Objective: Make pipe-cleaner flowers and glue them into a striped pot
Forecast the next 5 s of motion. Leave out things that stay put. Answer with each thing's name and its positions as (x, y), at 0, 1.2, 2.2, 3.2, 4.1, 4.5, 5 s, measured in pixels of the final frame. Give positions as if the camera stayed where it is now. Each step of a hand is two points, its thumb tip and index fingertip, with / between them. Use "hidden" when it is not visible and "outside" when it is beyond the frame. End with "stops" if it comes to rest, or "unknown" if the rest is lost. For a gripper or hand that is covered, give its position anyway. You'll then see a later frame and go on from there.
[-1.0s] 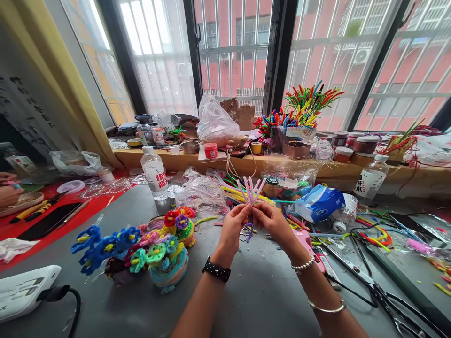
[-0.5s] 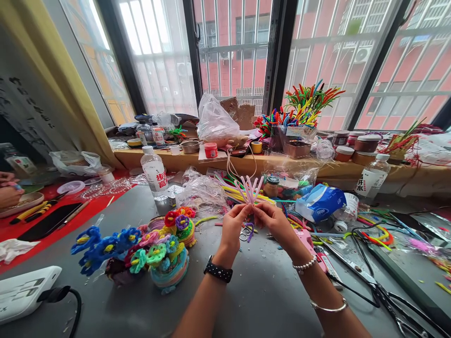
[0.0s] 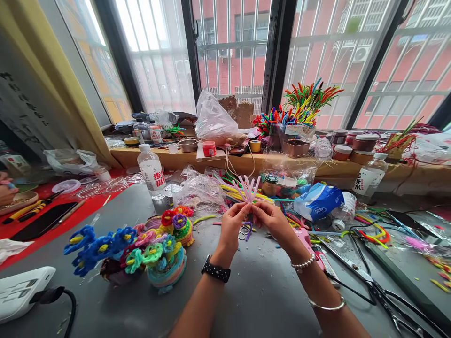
bunch of pink pipe cleaners: (249, 196) (257, 200) (257, 200) (259, 204) (258, 213) stops
left hand: (251, 206)/(251, 206) (256, 209)/(259, 209) (256, 208)/(258, 214) (259, 211)/(259, 217) (263, 216)/(258, 220) (265, 217)/(258, 223) (262, 215)/(261, 219)
right hand: (250, 207)/(251, 215) (256, 205)/(253, 208) (256, 205)/(255, 210) (258, 205)/(257, 209) (258, 211)/(259, 216) (260, 212)/(264, 222) (261, 210)/(258, 213)

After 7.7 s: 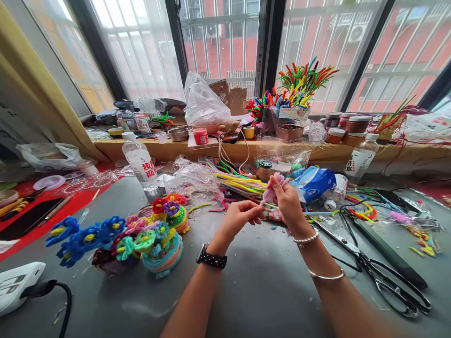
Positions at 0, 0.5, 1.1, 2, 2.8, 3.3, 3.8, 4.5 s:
left hand: (265, 208)/(265, 213) (263, 204)/(263, 212) (260, 200)/(265, 211) stops
right hand: (271, 179)/(269, 190) (263, 183)/(261, 194) (266, 181)/(265, 192) (267, 180)/(265, 191) (256, 198)/(260, 206) (256, 197)/(259, 209) (257, 197)/(262, 209) (257, 197)/(263, 211)

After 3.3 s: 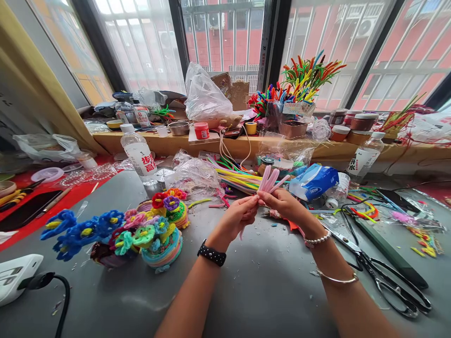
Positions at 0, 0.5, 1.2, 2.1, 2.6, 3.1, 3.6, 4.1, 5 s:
right hand: (257, 193)/(261, 205) (259, 194)/(264, 206) (259, 193)/(265, 208) (260, 197)/(269, 210) (261, 192)/(267, 209) (263, 191)/(273, 205) (262, 192)/(272, 205) (262, 193)/(273, 206) (261, 194)/(269, 205)

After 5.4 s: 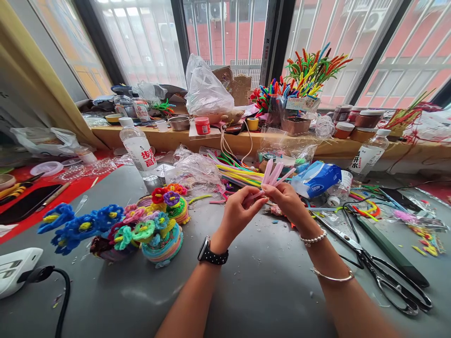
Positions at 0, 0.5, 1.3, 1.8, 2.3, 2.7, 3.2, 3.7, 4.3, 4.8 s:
left hand: (266, 200)/(262, 198) (262, 197)/(260, 198) (264, 197)/(261, 201) (263, 197)/(260, 195) (264, 196)/(265, 194) (262, 195)/(263, 196) stops
right hand: (262, 186)/(271, 199) (263, 183)/(266, 194) (265, 187)/(259, 184) (270, 180)/(268, 186) (266, 183)/(267, 189) (260, 187)/(261, 192) (259, 186)/(258, 191) (257, 186)/(259, 192) (258, 183)/(256, 191) (257, 185)/(257, 197)

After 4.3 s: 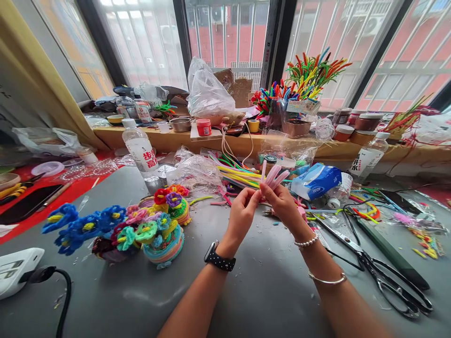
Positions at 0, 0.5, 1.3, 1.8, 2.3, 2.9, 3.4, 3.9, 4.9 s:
bunch of pink pipe cleaners: (268, 183) (266, 185) (267, 184) (268, 185) (272, 186) (250, 188) (243, 192) (260, 217) (260, 214)
left hand: (261, 192)/(261, 201) (262, 193)/(258, 203) (261, 194)/(261, 198) (260, 197)/(258, 202) (258, 192)/(262, 200) (246, 184)/(256, 178) (239, 186)/(248, 179) (268, 202)/(270, 217) (268, 200)/(279, 208)
right hand: (260, 184)/(258, 192) (259, 187)/(258, 199) (260, 187)/(258, 195) (261, 189)/(257, 192) (269, 179)/(266, 188) (252, 188)/(250, 189) (257, 205)/(256, 206) (272, 214)/(259, 223) (265, 223)/(258, 229)

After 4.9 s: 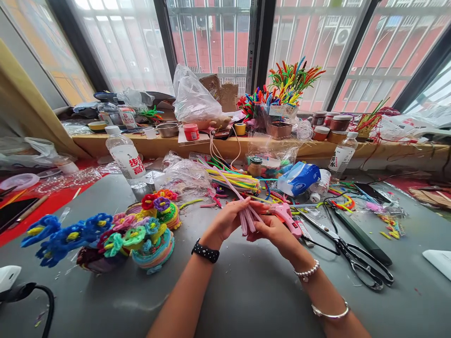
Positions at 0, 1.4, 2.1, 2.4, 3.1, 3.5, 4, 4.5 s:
bunch of pink pipe cleaners: (246, 212) (267, 212) (268, 206) (265, 205) (249, 194) (247, 192) (246, 189) (235, 181)
large black-handled scissors: (340, 243) (340, 243) (340, 243) (340, 243) (340, 243) (340, 244) (333, 241) (322, 237)
left hand: (252, 199)/(263, 205) (271, 215)/(269, 233) (262, 204)/(254, 217) (258, 205)/(253, 214) (243, 195)/(244, 197) (241, 194)/(241, 195) (237, 192)/(237, 190) (229, 190)/(228, 187)
right hand: (251, 220)/(245, 227) (271, 203)/(266, 207) (283, 197)/(275, 199) (301, 193)/(293, 195) (361, 220)/(354, 222) (360, 267)/(357, 261) unknown

